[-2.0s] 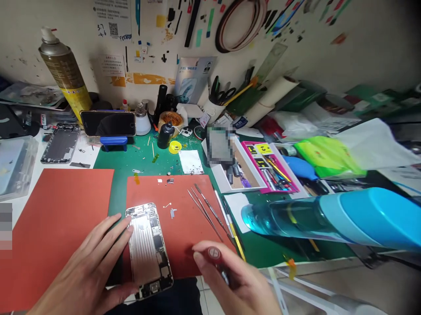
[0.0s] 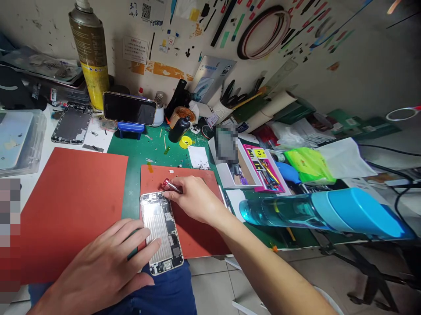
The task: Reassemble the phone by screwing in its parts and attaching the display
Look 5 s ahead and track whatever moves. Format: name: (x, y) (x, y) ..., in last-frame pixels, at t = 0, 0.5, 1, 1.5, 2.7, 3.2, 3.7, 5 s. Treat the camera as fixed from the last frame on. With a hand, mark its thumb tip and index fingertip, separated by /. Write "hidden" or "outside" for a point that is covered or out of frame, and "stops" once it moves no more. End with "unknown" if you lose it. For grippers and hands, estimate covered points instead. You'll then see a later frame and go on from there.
opened phone chassis: (161, 232) (161, 232) (161, 232) (161, 232) (161, 232) (161, 232) (161, 231) (166, 309)
silver screwdriver with red cap: (173, 186) (173, 190) (171, 187) (170, 184) (171, 179) (170, 182) (195, 223) (211, 270)
left hand: (152, 274)/(158, 246) (152, 276)/(156, 246) (153, 275)/(157, 245) (152, 275)/(157, 245) (153, 278)/(156, 245) (152, 276)/(154, 242) (146, 260)/(153, 235) (185, 274)/(167, 263)
right hand: (165, 192)/(166, 198) (167, 193)/(164, 198) (166, 190)/(165, 197) (166, 188)/(166, 198) (164, 189)/(168, 194) (165, 190)/(167, 194) (177, 223)/(177, 228) (187, 264)/(174, 263)

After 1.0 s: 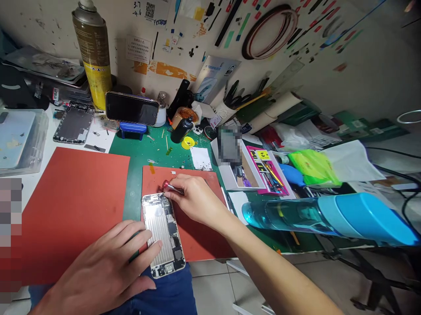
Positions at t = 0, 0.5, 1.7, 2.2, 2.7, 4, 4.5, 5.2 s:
opened phone chassis: (162, 234) (162, 234) (162, 234) (162, 234) (162, 233) (168, 314) (164, 311) (164, 310)
silver screwdriver with red cap: (173, 188) (172, 186) (173, 181) (172, 183) (197, 225) (214, 274) (208, 273) (206, 270)
left hand: (154, 278)/(159, 248) (153, 279)/(158, 248) (155, 281)/(157, 247) (153, 279)/(156, 244) (147, 262)/(155, 238) (188, 279)/(169, 266) (183, 263)/(162, 262) (181, 260)/(164, 263)
right hand: (168, 192)/(166, 198) (168, 190)/(168, 199) (166, 191)/(170, 195) (167, 191)/(169, 195) (179, 226)/(179, 231) (189, 268)/(176, 267) (186, 264)/(177, 271) (186, 260)/(182, 277)

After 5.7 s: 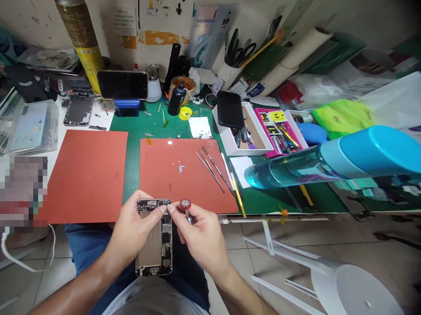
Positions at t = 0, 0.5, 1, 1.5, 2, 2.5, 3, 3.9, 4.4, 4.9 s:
opened phone chassis: (155, 238) (153, 238) (153, 237) (155, 237) (155, 237) (155, 238) (159, 224) (153, 197) stops
silver screwdriver with red cap: (187, 213) (188, 212) (186, 212) (187, 209) (185, 210) (186, 209) (190, 213) (193, 142) (172, 136) (170, 148)
left hand: (168, 205)/(154, 209) (168, 204)/(154, 208) (168, 200)/(155, 209) (168, 196)/(154, 206) (168, 200)/(153, 205) (168, 199)/(153, 204) (129, 185)/(133, 180) (128, 191)/(133, 189) stops
right hand: (170, 204)/(174, 223) (170, 205)/(169, 218) (170, 204)/(172, 221) (172, 202)/(177, 223) (170, 202)/(173, 222) (169, 202)/(172, 222) (169, 209)/(165, 216) (185, 145)/(185, 155) (172, 139)/(171, 146) (162, 153)/(163, 159)

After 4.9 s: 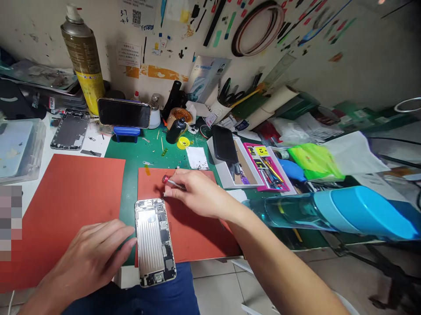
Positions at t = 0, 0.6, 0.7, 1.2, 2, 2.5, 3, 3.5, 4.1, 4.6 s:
silver screwdriver with red cap: (173, 183) (164, 191) (165, 190) (164, 191) (167, 195) (167, 198) (167, 199) (165, 194) (165, 192) (169, 189)
right hand: (164, 188)/(165, 194) (161, 196)/(159, 202) (162, 196)/(160, 202) (158, 198)/(159, 203) (161, 201)/(162, 205) (161, 201)/(157, 203) (160, 201)/(157, 205) (158, 198)/(165, 209) (162, 200)/(161, 204) (160, 196)/(169, 199)

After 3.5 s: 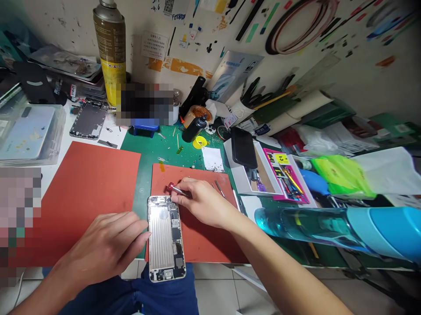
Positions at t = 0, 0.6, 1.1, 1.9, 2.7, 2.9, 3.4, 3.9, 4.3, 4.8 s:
silver screwdriver with red cap: (179, 191) (179, 188) (184, 185) (234, 161) (211, 169) (203, 171) (206, 172) (206, 171) (210, 174) (211, 176)
left hand: (144, 233)/(145, 233) (144, 233)/(145, 232) (143, 232)/(144, 230) (168, 170)/(164, 172) (166, 174)/(169, 172) (169, 177)/(170, 177) (169, 177)/(167, 182) (168, 177)/(166, 183) (167, 179)/(166, 184) (167, 186)/(165, 177)
right hand: (172, 194)/(178, 205) (175, 196)/(175, 200) (174, 192)/(184, 196) (226, 156)/(251, 150) (204, 164)/(220, 162) (201, 164)/(215, 163) (202, 164)/(216, 163) (202, 166)/(217, 164) (200, 174)/(220, 167) (201, 175)/(222, 165)

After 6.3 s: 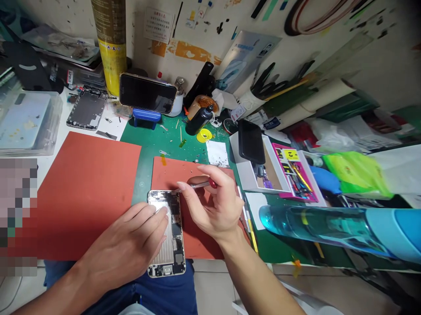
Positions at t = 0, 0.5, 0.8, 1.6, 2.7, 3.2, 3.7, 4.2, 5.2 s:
silver screwdriver with red cap: (197, 185) (193, 186) (183, 187) (178, 191) (180, 189) (244, 149) (217, 159) (215, 205) (193, 220)
left hand: (156, 235)/(169, 218) (158, 234)/(167, 223) (158, 234)/(166, 226) (157, 234)/(162, 226) (160, 236)/(164, 224) (152, 237)/(163, 227) (147, 234)/(156, 234) (147, 215)/(147, 211) (156, 224)/(155, 226)
right hand: (182, 184)/(195, 165) (180, 185)/(189, 169) (180, 185)/(175, 175) (176, 187)/(171, 188) (178, 183)/(179, 191) (233, 144)/(254, 138) (212, 155)/(223, 147) (217, 195)/(227, 192) (194, 213)/(207, 207)

